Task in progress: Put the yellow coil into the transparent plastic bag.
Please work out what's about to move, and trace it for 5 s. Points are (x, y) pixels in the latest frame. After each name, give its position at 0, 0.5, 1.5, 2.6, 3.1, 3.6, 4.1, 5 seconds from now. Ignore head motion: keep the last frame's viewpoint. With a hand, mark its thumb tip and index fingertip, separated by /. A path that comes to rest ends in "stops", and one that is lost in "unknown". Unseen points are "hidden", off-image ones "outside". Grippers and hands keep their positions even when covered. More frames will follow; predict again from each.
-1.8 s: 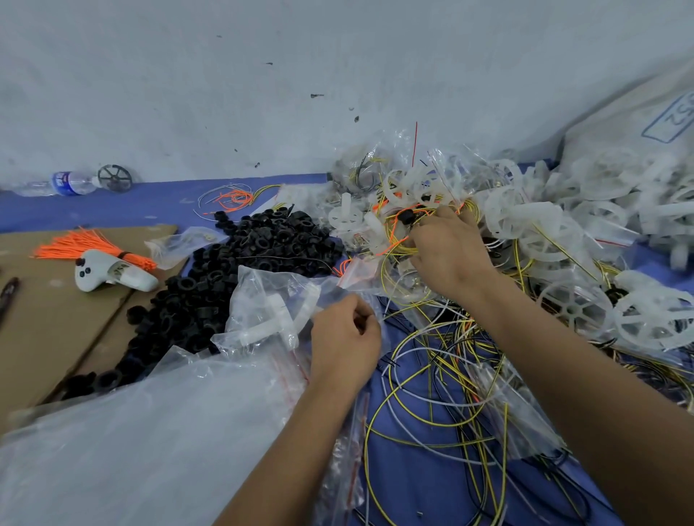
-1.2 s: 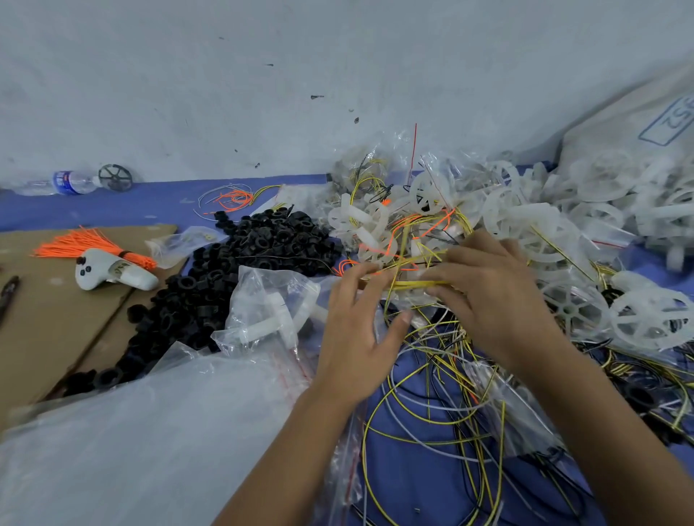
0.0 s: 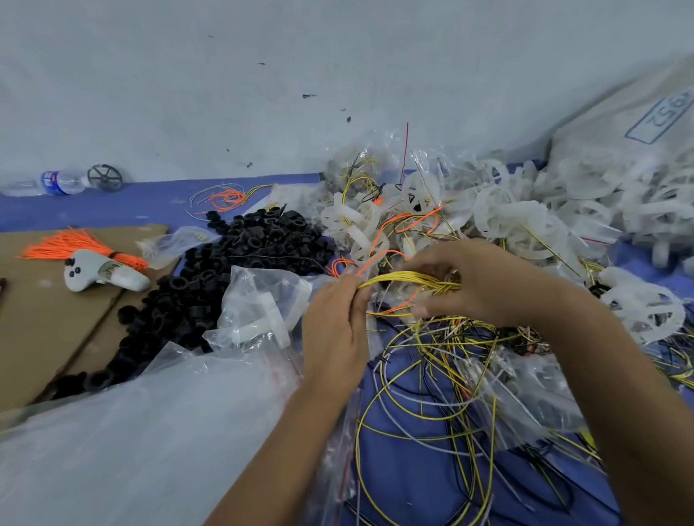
yellow wire coil: (403, 291) (374, 273) (396, 292) (408, 293) (427, 295) (399, 298) (395, 290) (407, 324)
left hand: (364, 280)/(368, 299) (310, 270)/(325, 296) (339, 282)/(349, 307) (345, 281)/(355, 311) (339, 281)/(352, 303) (372, 284)/(358, 265) (458, 243)/(453, 260) (357, 288)/(370, 290)
right hand: (409, 308)/(395, 281) (446, 264)/(434, 267) (449, 231)/(427, 252) (441, 252)/(438, 264) (440, 267)/(448, 289) (490, 186)/(492, 205) (455, 231)/(461, 254) (691, 159)/(655, 165)

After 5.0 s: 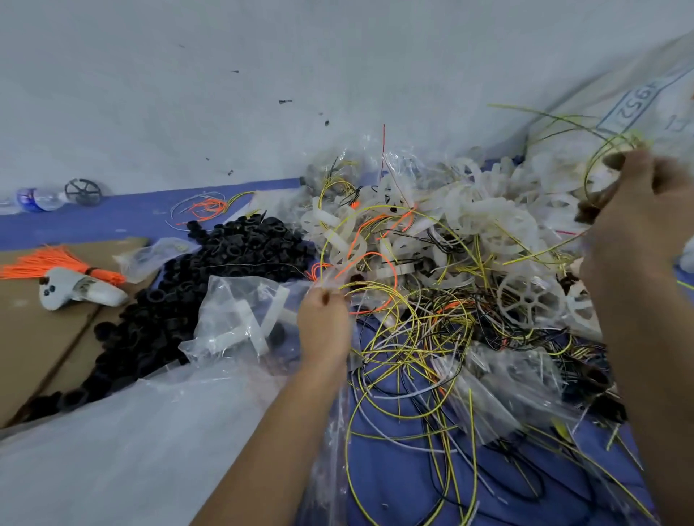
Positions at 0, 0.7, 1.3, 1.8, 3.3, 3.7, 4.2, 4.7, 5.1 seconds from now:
transparent zip bag with white wheels: (249, 321) (249, 321) (249, 321) (249, 321) (249, 321) (249, 321) (230, 324) stops
yellow wire coil: (385, 325) (382, 321) (327, 283) (342, 282) (414, 242) (383, 294) (424, 285) (423, 285) (421, 253)
left hand: (334, 293)/(346, 294) (328, 261)/(323, 259) (317, 275)/(337, 293) (312, 283)/(333, 303) (396, 358)/(384, 374) (349, 321)/(325, 325) (304, 316)/(300, 325) (316, 324)/(312, 332) (328, 325)/(319, 336)
right hand: (638, 153)/(606, 160) (391, 240)/(400, 259) (343, 279)/(327, 282) (352, 291)/(357, 319) (410, 260)/(403, 273) (393, 300)/(383, 321) (432, 294)/(425, 317) (433, 294)/(426, 314) (426, 268)/(419, 296)

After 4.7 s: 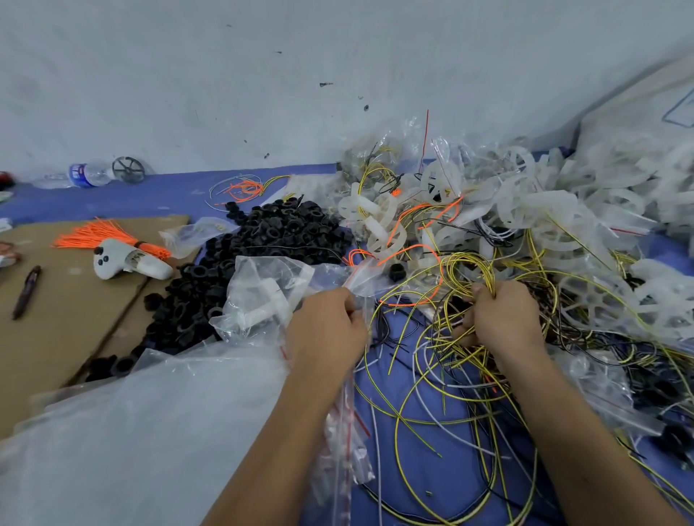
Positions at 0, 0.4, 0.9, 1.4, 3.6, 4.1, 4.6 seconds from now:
transparent zip bag with white wheels: (278, 299) (280, 299) (287, 299) (283, 297) (312, 263) (325, 262) (291, 277)
yellow wire coil: (467, 277) (472, 242) (466, 243) (466, 243) (333, 247) (331, 247) (289, 258)
left hand: (356, 309)/(352, 316) (368, 311)/(359, 321) (378, 311)/(398, 308) (350, 308)/(347, 306) (358, 265)/(362, 278) (371, 270)/(377, 281) (374, 270)/(374, 277)
right hand: (477, 286)/(469, 306) (476, 259)/(467, 287) (468, 259)/(460, 281) (468, 260)/(450, 275) (379, 295)/(378, 287) (368, 278)/(347, 266) (367, 277)/(364, 280)

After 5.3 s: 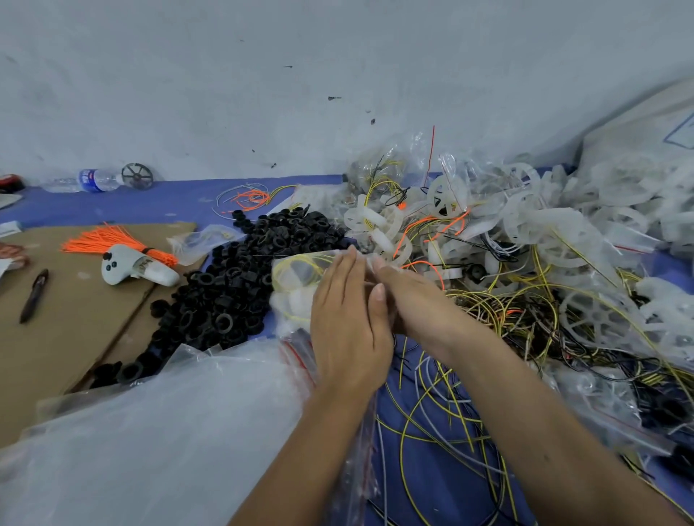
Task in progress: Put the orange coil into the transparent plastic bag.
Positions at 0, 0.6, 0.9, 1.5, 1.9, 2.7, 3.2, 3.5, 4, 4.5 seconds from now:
transparent zip bag with white wheels: (314, 289) (305, 290) (304, 290) (302, 290) (303, 294) (313, 295) (312, 296) (328, 292) (317, 291) (325, 288)
orange wire coil: hidden hidden hidden (396, 227) (414, 299) (414, 306) (418, 296) (425, 287) stops
left hand: (371, 283)/(360, 258) (398, 286)/(369, 276) (390, 280)/(379, 277) (376, 291)/(367, 303) (367, 295)/(362, 292) (325, 258)/(343, 271) (382, 272)/(389, 282) (407, 291)/(399, 280) (366, 287)/(367, 296) (368, 316)/(369, 301)
right hand: (371, 260)/(347, 274) (412, 206)/(410, 215) (418, 211)/(400, 204) (409, 232)/(408, 229) (436, 301)/(425, 289) (435, 285)/(441, 301) (373, 318)/(377, 336) (389, 283)/(372, 299) (388, 260)/(358, 299) (400, 251)/(397, 288)

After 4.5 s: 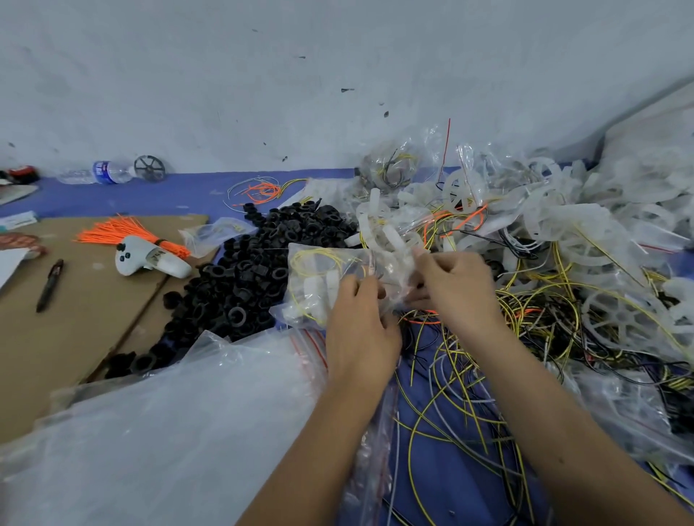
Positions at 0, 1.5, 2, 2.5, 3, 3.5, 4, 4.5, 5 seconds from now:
transparent zip bag with white wheels: (338, 282) (336, 285) (346, 285) (342, 285) (340, 289) (338, 287) (342, 286) (344, 289) (351, 292)
orange wire coil: (428, 313) (424, 304) (396, 265) (368, 262) (385, 283) (378, 283) (361, 273) (360, 276) (373, 266)
left hand: (382, 311)/(383, 296) (363, 268)/(368, 284) (410, 287)/(408, 291) (417, 292)/(418, 292) (370, 269)/(379, 278) (358, 269)/(366, 283) (389, 282)/(392, 289) (403, 286)/(406, 289) (379, 261)/(380, 272)
right hand: (417, 245)/(413, 283) (431, 284)/(428, 289) (405, 279)/(409, 270) (406, 279)/(407, 279) (407, 294)/(422, 291) (393, 314)/(407, 297) (402, 301)/(417, 281) (401, 295)/(424, 307) (394, 316)/(387, 300)

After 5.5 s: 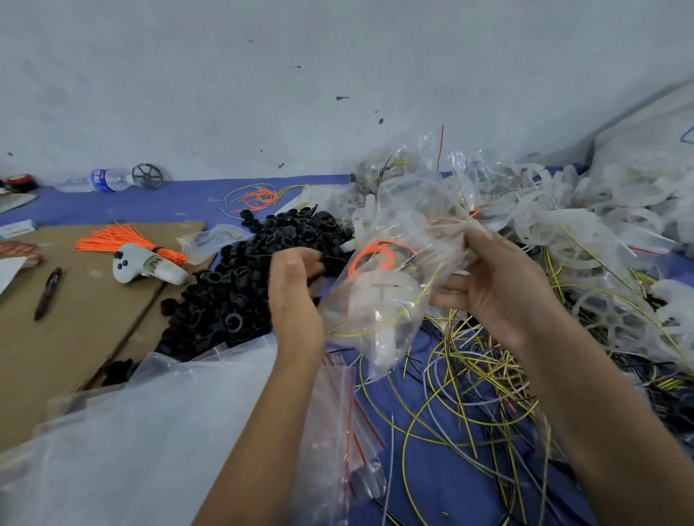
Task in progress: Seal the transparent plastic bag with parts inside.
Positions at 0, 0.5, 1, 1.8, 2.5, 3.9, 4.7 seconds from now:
transparent zip bag with white wheels: (390, 277) (438, 367) (430, 377) (430, 376) (426, 372) (434, 377) (434, 382)
yellow wire coil: (363, 320) (432, 437) (403, 446) (407, 450) (409, 445) stops
orange wire coil: (377, 261) (417, 366) (398, 374) (395, 376) stops
left hand: (291, 251)/(318, 257) (425, 308)/(417, 296) (401, 316)/(401, 298) (363, 279)/(377, 289) (344, 279)/(353, 279) (421, 271)/(419, 266) (428, 273)/(422, 274)
right hand: (467, 231)/(441, 235) (453, 280)/(460, 283) (444, 307)/(447, 308) (474, 274)/(467, 281) (452, 280)/(441, 309) (431, 261)/(434, 272) (430, 270)/(435, 273)

